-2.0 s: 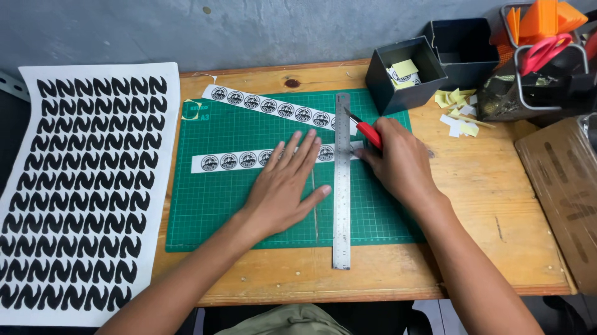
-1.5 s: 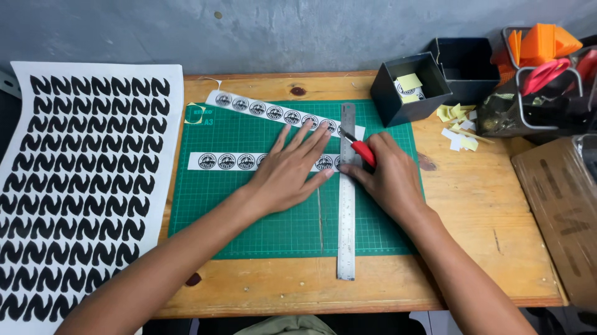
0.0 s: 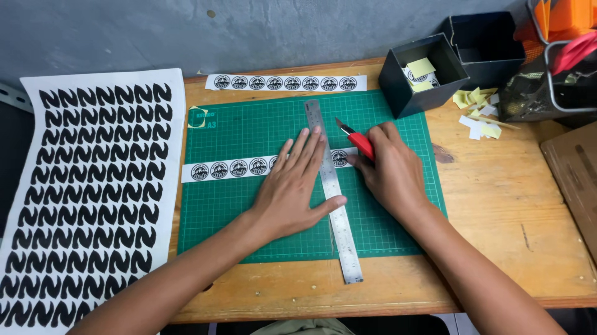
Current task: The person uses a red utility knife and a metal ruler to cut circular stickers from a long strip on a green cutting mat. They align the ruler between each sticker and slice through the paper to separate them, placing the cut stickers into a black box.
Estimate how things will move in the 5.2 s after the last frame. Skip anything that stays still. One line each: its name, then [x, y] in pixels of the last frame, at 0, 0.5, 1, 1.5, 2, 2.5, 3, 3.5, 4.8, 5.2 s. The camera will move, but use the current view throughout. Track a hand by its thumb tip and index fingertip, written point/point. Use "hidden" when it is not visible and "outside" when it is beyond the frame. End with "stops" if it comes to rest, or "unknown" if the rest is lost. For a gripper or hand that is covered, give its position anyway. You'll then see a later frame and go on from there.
red utility knife: [360, 143] [378, 138] [365, 148] [366, 152] [366, 153] [366, 153] [367, 152] [387, 136] stops
metal ruler: [332, 191] [331, 190] [337, 179] [332, 178] [334, 178] [333, 177] [335, 177] [335, 174] stops
strip of round logo stickers: [271, 166] [281, 164] stops
left hand: [346, 201]/[324, 141] [342, 189]/[321, 136] [344, 184]/[332, 136] [342, 189]/[329, 138] [345, 188]/[331, 136] [344, 192]/[331, 136] [347, 193]/[330, 137] stops
right hand: [352, 162]/[366, 150] [364, 151]/[381, 143] [356, 160]/[367, 148] [357, 162]/[367, 151] [353, 156]/[368, 150] [356, 159]/[370, 151] [355, 158]/[369, 150] [369, 145]/[382, 134] stops

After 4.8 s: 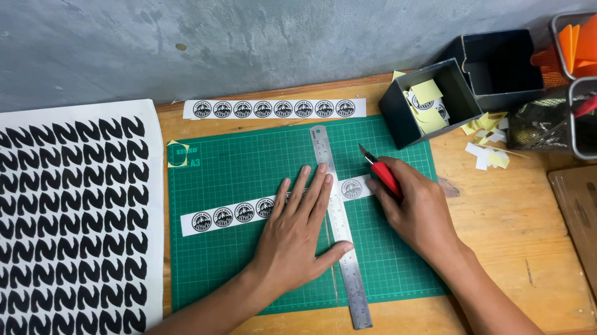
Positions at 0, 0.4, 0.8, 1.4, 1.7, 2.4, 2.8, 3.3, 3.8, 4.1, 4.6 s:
red utility knife: [384, 176] [388, 173] [385, 175] [377, 184] [353, 203] [381, 218] [350, 205] [389, 199] [370, 182] [365, 174] [382, 172]
strip of round logo stickers: [278, 206] [277, 205] [277, 205] [275, 206] [275, 204] [273, 205] [274, 206] [274, 205] [256, 211] stops
single square logo sticker: hidden hidden hidden hidden hidden hidden hidden hidden [350, 187] [347, 178] [370, 178]
left hand: [354, 243]/[332, 176] [353, 242]/[331, 176] [355, 242]/[331, 176] [353, 245]/[330, 198] stops
right hand: [369, 184]/[378, 167] [371, 182]/[380, 165] [370, 185]/[379, 166] [378, 208]/[376, 160] [356, 230]/[347, 183] [376, 238]/[377, 199] [349, 230]/[348, 183] [391, 226]/[390, 197] [359, 201]/[369, 180] [351, 195]/[367, 178] [365, 180]/[373, 176]

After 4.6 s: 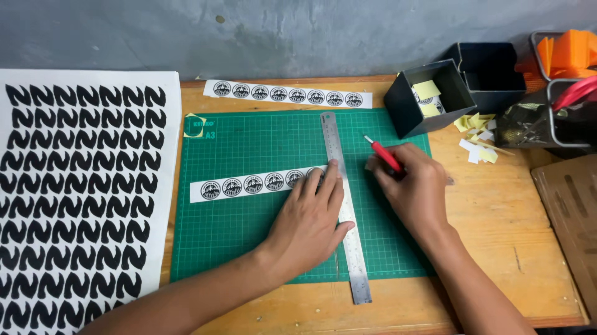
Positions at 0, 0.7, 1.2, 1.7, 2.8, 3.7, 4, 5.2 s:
red utility knife: [386, 156] [408, 156] [407, 148] [388, 152] [380, 157] [389, 153] stops
single square logo sticker: [375, 162] [387, 191] [381, 167] [363, 173] [364, 188] [368, 184] [370, 183] [374, 175]
left hand: [352, 224]/[339, 179] [357, 224]/[349, 178] [355, 223]/[344, 173] [354, 223]/[344, 173] [354, 227]/[347, 181] [353, 229]/[349, 187] [353, 229]/[350, 187] [357, 227]/[353, 191]
right hand: [370, 164]/[378, 159] [366, 177]/[390, 181] [378, 162]/[389, 142] [365, 173]/[372, 168] [365, 179]/[369, 166] [372, 182]/[376, 170] [375, 178]/[378, 167] [374, 181]/[387, 171]

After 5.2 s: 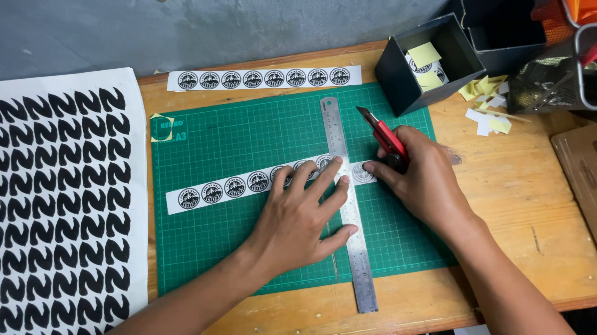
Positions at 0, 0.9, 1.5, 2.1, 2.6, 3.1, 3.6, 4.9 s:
red utility knife: [387, 139] [386, 140] [386, 139] [413, 135] [366, 189] [377, 235] [403, 178] [394, 154]
metal ruler: [348, 203] [349, 206] [349, 205] [349, 208] [348, 210] [346, 210] [341, 220] [341, 222]
single square logo sticker: [364, 172] [368, 173] [369, 173] [367, 207] [367, 207] [367, 207] [377, 217] [378, 212]
left hand: [353, 225]/[345, 185] [353, 230]/[345, 188] [355, 230]/[345, 187] [358, 233]/[344, 186] [355, 235]/[344, 186] [359, 237]/[342, 189] [351, 226]/[332, 200] [345, 208]/[338, 186]
right hand: [370, 168]/[384, 156] [371, 168]/[382, 156] [370, 168]/[381, 155] [399, 159]/[393, 135] [364, 216]/[366, 167] [378, 265]/[373, 212] [380, 211]/[397, 169] [384, 188]/[395, 168]

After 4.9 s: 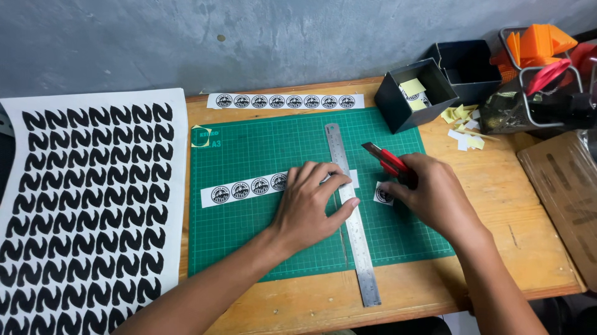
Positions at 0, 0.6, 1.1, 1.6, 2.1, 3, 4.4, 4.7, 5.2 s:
red utility knife: [393, 163] [372, 160] [378, 155] [380, 154] [479, 101] [362, 170] [399, 153] [386, 159] [377, 161]
strip of round logo stickers: [271, 184] [272, 183] [272, 183] [272, 183] [273, 183] [266, 194] [286, 188] [301, 189] [300, 189]
single square logo sticker: [384, 194] [347, 179] [341, 169] [348, 174] hidden hidden hidden hidden hidden
left hand: [355, 201]/[349, 184] [344, 179]/[339, 184] [335, 166]/[326, 181] [337, 171]/[335, 181] [343, 185]/[346, 172] [347, 202]/[339, 170] [323, 171]/[305, 128] [339, 185]/[322, 138] [365, 213]/[346, 157]
right hand: [385, 191]/[394, 175] [356, 185]/[357, 165] [360, 172]/[358, 155] [360, 176]/[361, 153] [444, 104]/[456, 113] [362, 186]/[367, 180] [385, 170]/[397, 167] [376, 176]/[390, 170] [367, 179]/[381, 173]

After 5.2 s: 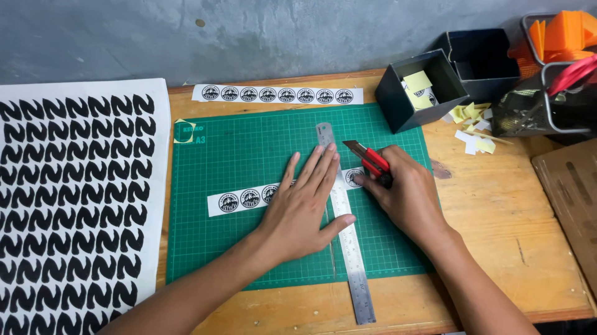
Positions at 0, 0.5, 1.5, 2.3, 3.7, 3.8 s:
red utility knife: [373, 163] [374, 164] [375, 164] [385, 157] [392, 152] [395, 150]
metal ruler: [343, 221] [342, 211] stops
left hand: [356, 221]/[338, 158] [353, 238]/[340, 163] [352, 227]/[339, 163] [356, 248]/[340, 181] stops
right hand: [362, 183]/[377, 177] [362, 182]/[378, 177] [359, 179]/[379, 176] [365, 176]/[372, 166] [367, 172]/[376, 161] [370, 168]/[385, 163]

